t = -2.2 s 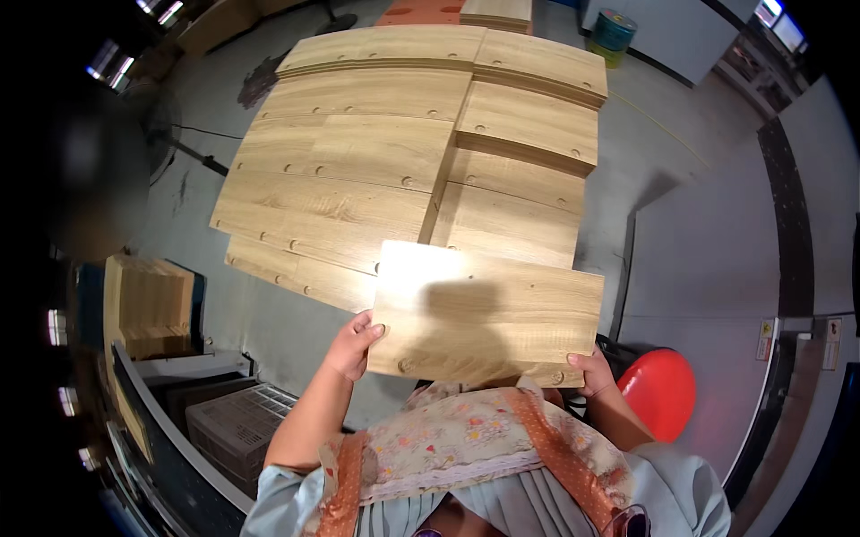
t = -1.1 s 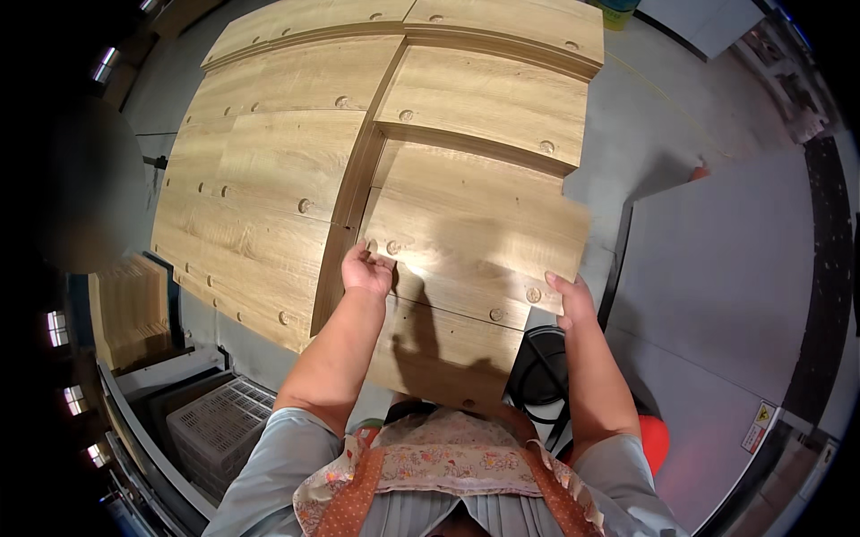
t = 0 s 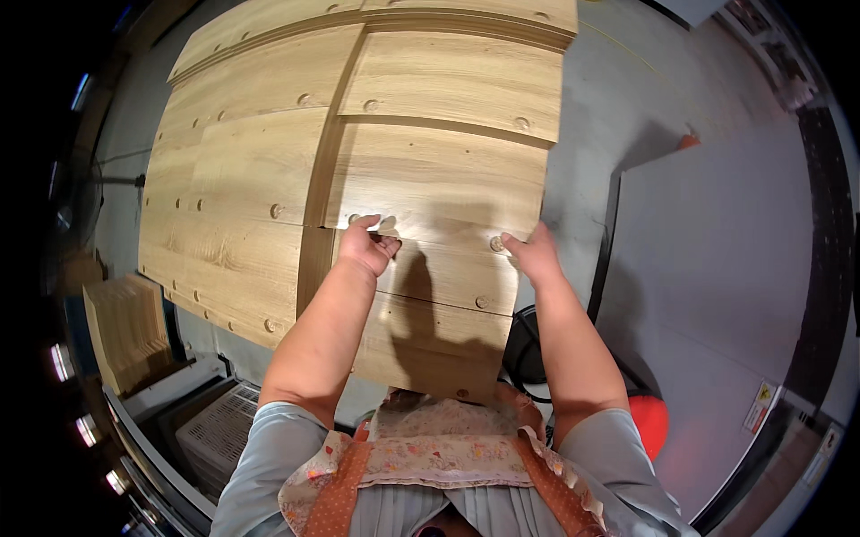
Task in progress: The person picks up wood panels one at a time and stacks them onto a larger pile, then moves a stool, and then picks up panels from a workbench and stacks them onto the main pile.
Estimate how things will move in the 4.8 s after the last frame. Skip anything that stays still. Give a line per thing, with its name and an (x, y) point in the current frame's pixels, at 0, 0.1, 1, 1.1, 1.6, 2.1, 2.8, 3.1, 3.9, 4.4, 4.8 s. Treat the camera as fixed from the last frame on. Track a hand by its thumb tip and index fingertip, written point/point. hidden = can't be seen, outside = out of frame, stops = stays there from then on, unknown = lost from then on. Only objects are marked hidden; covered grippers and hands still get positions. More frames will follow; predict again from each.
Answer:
red round stool with black legs: (645, 424) (645, 424) (645, 424) (645, 424) (609, 439) (598, 453) (613, 452) (622, 420) (585, 446) (602, 409) (570, 439)
left hand: (375, 215)/(385, 222) (371, 213)/(382, 222) (340, 393)/(335, 380) (361, 392)/(362, 378) (295, 400)/(294, 386) (342, 400)/(348, 381) (330, 409)/(327, 395) (363, 430)/(356, 416) (525, 468)/(514, 437) (564, 445)/(558, 432) (535, 475)/(526, 456)
right hand: (505, 236)/(520, 224) (499, 234)/(518, 224) (500, 399)/(513, 393) (509, 418)/(519, 409) (587, 470)/(587, 457) (571, 470)/(573, 464) (599, 477)/(592, 457) (615, 449)/(601, 434) (612, 461)/(601, 453) (637, 429)/(631, 428) (610, 458)/(616, 435)

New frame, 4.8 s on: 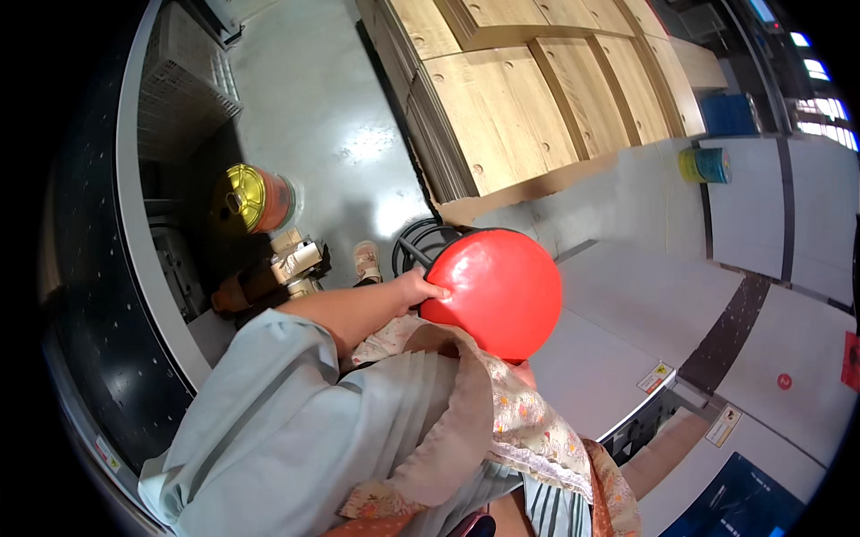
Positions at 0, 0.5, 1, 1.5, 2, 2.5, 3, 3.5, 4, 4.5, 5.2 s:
red round stool with black legs: (493, 295) (470, 279) (427, 253) (294, 112) (242, 81) (192, 95) (164, 102) (162, 110) (139, 109) hidden hidden
left hand: (447, 294)/(440, 281) (437, 260)/(428, 246) (382, 198)/(388, 207) (248, 89)/(259, 96) (205, 128)/(205, 135) (180, 165)/(188, 165) (173, 151)/(187, 153) (167, 138)/(176, 145) (191, 63)/(179, 79) (218, 39)/(219, 43) (305, 38)/(308, 40)
right hand: (496, 356)/(505, 346) (508, 347)/(513, 342) (476, 301)/(482, 286) (375, 166)/(380, 145) (307, 78)/(316, 67) (225, 69)/(231, 56) (335, 24)/(336, 25) outside outside/(370, 1) (357, 44)/(360, 49) (358, 130)/(367, 132)

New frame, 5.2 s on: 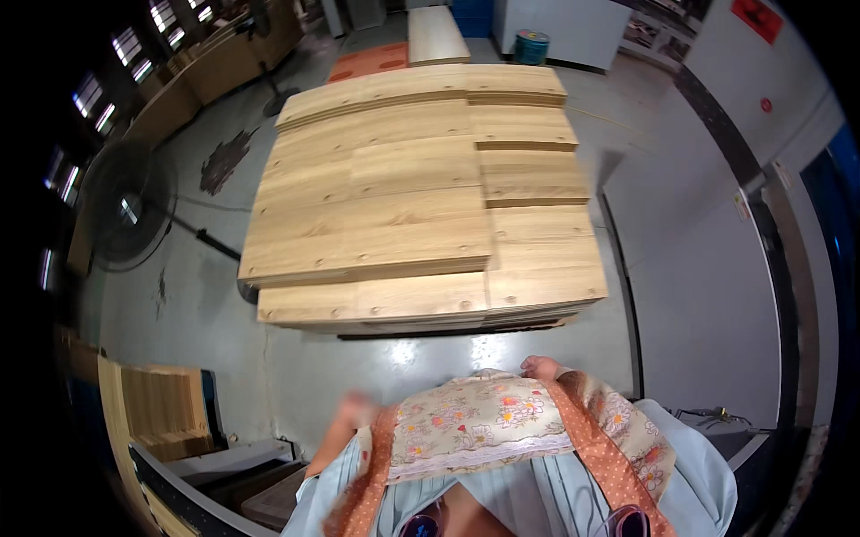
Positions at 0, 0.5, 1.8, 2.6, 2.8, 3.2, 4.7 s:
left hand: (367, 394)/(369, 391) (482, 305)/(479, 308) (572, 358)/(566, 357) outside outside outside (749, 530)/outside
right hand: (523, 375)/(522, 368) (602, 371)/(602, 369) (629, 310)/(625, 309) outside outside outside outside

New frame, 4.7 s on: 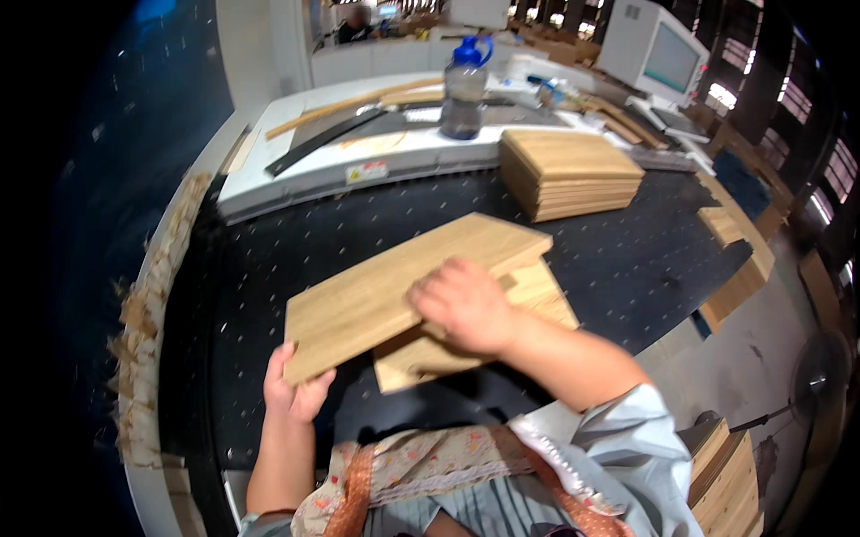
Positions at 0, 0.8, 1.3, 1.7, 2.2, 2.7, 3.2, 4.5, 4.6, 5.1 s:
plain light wood panel: (410, 289) (371, 241) (336, 247) (322, 249) (292, 243) (267, 239) (267, 240) hidden hidden hidden
left hand: (289, 342)/(318, 322) (294, 270)/(296, 262) (257, 257)/(260, 258) (352, 268)/(348, 242) unknown
right hand: (439, 313)/(427, 298) (417, 213)/(402, 180) (618, 349)/(627, 332) (605, 352)/(615, 339) (612, 355)/(617, 340) (607, 350)/(615, 336) (603, 352)/(611, 338) (619, 509)/(612, 509) (608, 513)/(602, 512) outside

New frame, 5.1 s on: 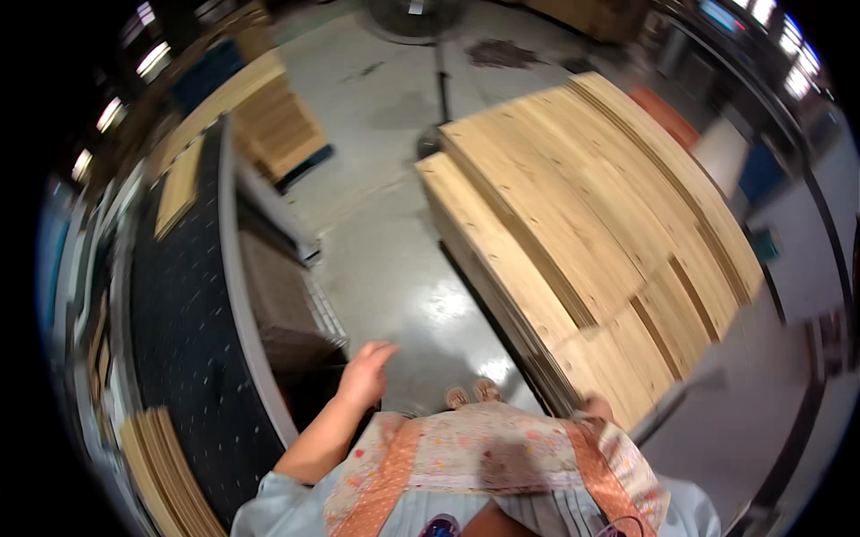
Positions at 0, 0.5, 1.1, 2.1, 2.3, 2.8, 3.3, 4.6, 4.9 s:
left hand: (380, 371)/(399, 353) (331, 400)/(333, 372) (313, 292)/(309, 276) (234, 251)/(219, 265) (230, 247)/(213, 261) (241, 237)/(221, 264) (241, 241)/(219, 263) (357, 310)/(364, 334) (456, 426)/(426, 437)
right hand: (582, 402)/(583, 404) (541, 327)/(544, 329) (392, 246)/(394, 247) (232, 155)/(219, 158) (241, 156)/(227, 163) (236, 152)/(229, 158) (240, 154)/(233, 159) (279, 295)/(280, 311) (405, 396)/(425, 427)

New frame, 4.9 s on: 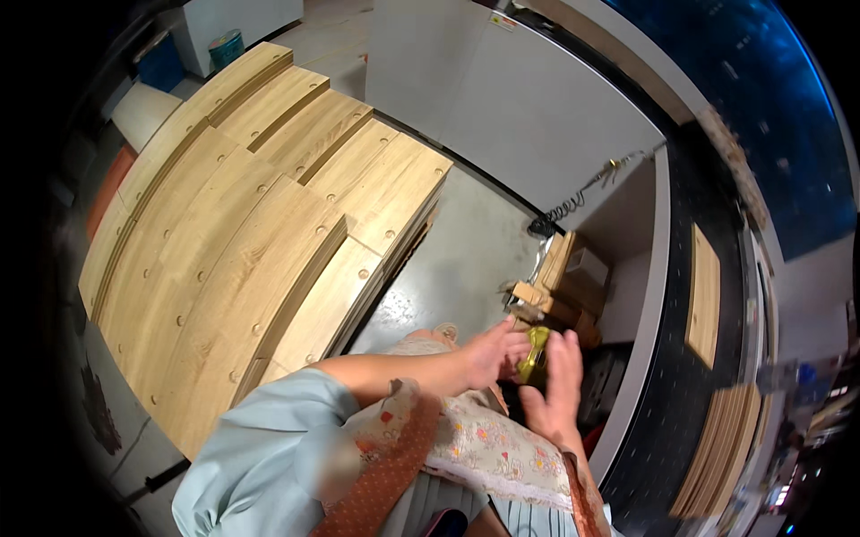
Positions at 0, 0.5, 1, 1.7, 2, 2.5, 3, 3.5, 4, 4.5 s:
small bunch of light wood panels: (239, 78) (239, 78) (239, 78) (239, 78) (239, 78) (239, 78) (240, 95) (240, 89) stops
left hand: (513, 318)/(532, 337) (421, 211)/(425, 215) (444, 154)/(444, 158) (386, 114)/(385, 113) (331, 80)/(326, 87) (278, 68)/(268, 87) (263, 79)/(258, 92) (264, 71)/(258, 85) (271, 74)/(267, 86) (275, 60)/(268, 81)
right hand: (527, 378)/(546, 343) (531, 224)/(527, 218) (575, 177)/(572, 177) (447, 92)/(444, 96) (396, 67)/(393, 70) (281, 43)/(274, 48) (249, 76)/(247, 83) (251, 69)/(250, 72) (251, 65)/(250, 70) (254, 63)/(257, 68)

